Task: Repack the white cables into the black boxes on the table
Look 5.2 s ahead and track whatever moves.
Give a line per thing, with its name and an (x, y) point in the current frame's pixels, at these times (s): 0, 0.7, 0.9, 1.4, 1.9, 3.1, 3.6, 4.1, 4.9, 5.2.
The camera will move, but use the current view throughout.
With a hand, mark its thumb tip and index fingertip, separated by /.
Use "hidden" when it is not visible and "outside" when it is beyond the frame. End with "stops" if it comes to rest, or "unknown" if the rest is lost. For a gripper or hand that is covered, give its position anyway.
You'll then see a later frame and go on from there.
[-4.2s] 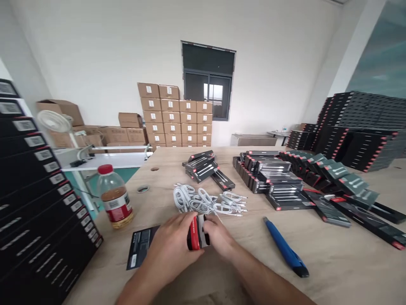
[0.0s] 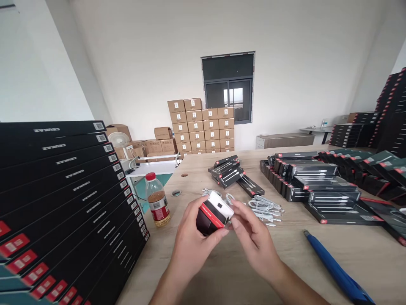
black cable box with red stripe: (211, 219) (223, 247) (227, 245) (230, 252) (230, 252) (39, 144) (31, 145) (31, 137) (33, 112) (33, 112)
black cable box with red stripe: (223, 168) (223, 168) (223, 168) (223, 168) (223, 168) (223, 168) (223, 168) (223, 168) (228, 162) (225, 156)
left hand: (222, 225)/(207, 199) (206, 219)/(205, 211) (212, 226)/(214, 216) (212, 229)/(217, 229) (209, 231)/(217, 232) outside outside outside (233, 170)/(221, 162) (230, 163)/(220, 159)
right hand: (234, 222)/(230, 203) (236, 229)/(233, 219) (239, 228)/(237, 213) (237, 227)/(231, 227) (237, 233)/(230, 231) unknown

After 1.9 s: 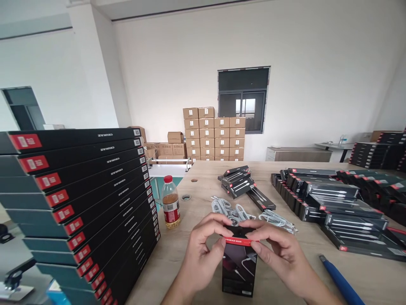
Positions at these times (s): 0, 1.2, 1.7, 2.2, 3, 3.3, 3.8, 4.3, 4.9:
black cable box with red stripe: (239, 263) (84, 141) (79, 141) (82, 135) (89, 116) stops
black cable box with red stripe: (235, 176) (235, 176) (235, 176) (235, 176) (240, 171) (238, 165) (215, 211) (224, 221) (222, 219)
blue utility knife: (341, 281) (341, 281) (341, 281) (341, 281) (341, 281) (341, 281) (341, 281) (327, 253) (247, 241)
left hand: (225, 237)/(233, 239) (46, 106)/(34, 104) (48, 111)/(37, 109) (65, 100)/(26, 70) (245, 180)/(233, 170) (243, 172)/(233, 168) (213, 218)/(221, 214) (212, 211)/(232, 215) (213, 211)/(227, 210)

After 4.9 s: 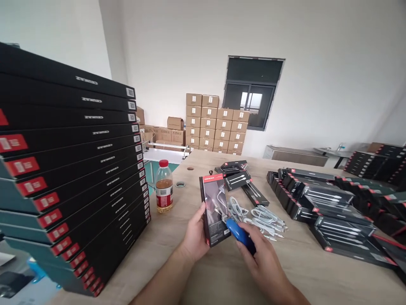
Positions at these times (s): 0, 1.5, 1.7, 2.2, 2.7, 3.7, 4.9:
black cable box with red stripe: (215, 209) (229, 236) (237, 260) (220, 212) (215, 212) (221, 221) (234, 223)
blue utility knife: (240, 235) (258, 220) (258, 224) (258, 224) (241, 236) (294, 243) (322, 277)
left hand: (207, 201)/(221, 201) (222, 210)/(239, 240) (233, 223)/(246, 258) (216, 204)/(227, 206) (226, 226)/(226, 216) (221, 220)/(225, 212) (240, 226)/(242, 220)
right hand: (241, 242)/(237, 225) (258, 226)/(256, 212) (260, 229)/(256, 212) (255, 228)/(255, 215) (240, 242)/(237, 230) (284, 227)/(287, 215) (254, 223)/(258, 241)

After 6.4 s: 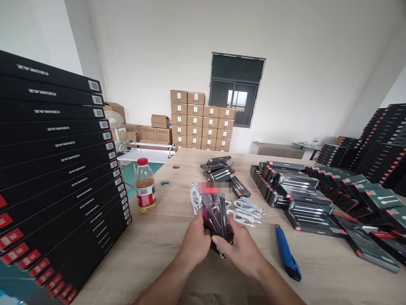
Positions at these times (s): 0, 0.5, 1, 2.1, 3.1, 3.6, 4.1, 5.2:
black cable box with red stripe: (216, 219) (216, 215) (219, 214) (195, 206) (200, 213) (191, 214) (191, 210) (195, 212)
blue utility knife: (287, 253) (287, 253) (287, 253) hidden (220, 234) (200, 233) (195, 235) (287, 268)
left hand: (208, 231)/(214, 211) (218, 231)/(222, 226) (210, 236)/(215, 234) (200, 206)/(201, 203) (202, 217)/(204, 210) (192, 214)/(196, 211) (195, 213)/(197, 210) (195, 216)/(198, 208)
right hand: (217, 233)/(216, 221) (219, 229)/(219, 230) (221, 224)/(219, 226) unknown

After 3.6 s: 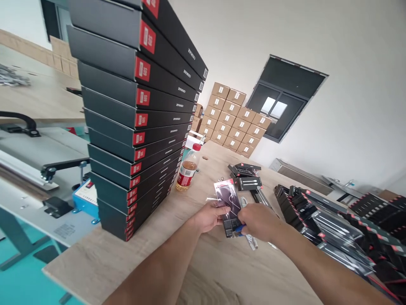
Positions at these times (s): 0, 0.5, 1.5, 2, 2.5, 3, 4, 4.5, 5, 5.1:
black cable box with red stripe: (228, 207) (228, 203) (230, 206) (243, 215) (257, 213) (247, 216) (248, 211) (245, 233) (238, 243) (234, 240)
blue utility knife: (240, 229) (235, 227) (328, 302) outside stops
clear plastic wrap: hidden hidden hidden hidden hidden hidden (250, 225) (330, 220) hidden hidden
left hand: (233, 208)/(232, 206) (234, 207)/(232, 205) (231, 210)/(232, 204) (242, 224)/(247, 217) (240, 229)/(241, 234) (246, 212)/(245, 219) (245, 209)/(247, 208) (249, 221)/(243, 225) (256, 237)/(250, 227) (267, 256)/(261, 231)
right hand: (246, 230)/(245, 228) (242, 229)/(237, 224) (300, 267)/(302, 270) (247, 224)/(243, 227) (259, 221)/(255, 225) (255, 223)/(243, 220) (255, 231)/(247, 243) (359, 245)/(353, 251) unknown

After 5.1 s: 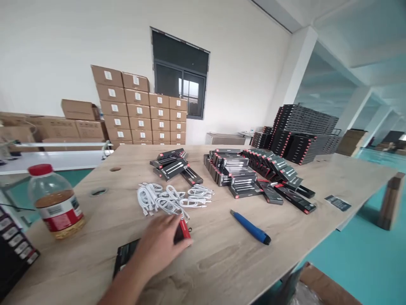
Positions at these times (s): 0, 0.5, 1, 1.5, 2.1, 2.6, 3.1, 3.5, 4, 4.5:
black cable box with red stripe: (152, 249) (136, 235) (127, 231) (139, 232) (145, 231) (132, 233) (131, 236) (114, 246) (112, 253) (107, 259)
coiled white cable: hidden hidden hidden hidden hidden hidden hidden (169, 214) (169, 221) (198, 193)
left hand: (186, 234)/(182, 216) (174, 228)/(175, 203) (157, 234)/(165, 206) (169, 236)/(176, 210) (171, 235)/(180, 209) (164, 228)/(168, 206) (161, 228)/(170, 205) (154, 231)/(158, 204) (155, 240)/(162, 212) (154, 238)/(157, 211)

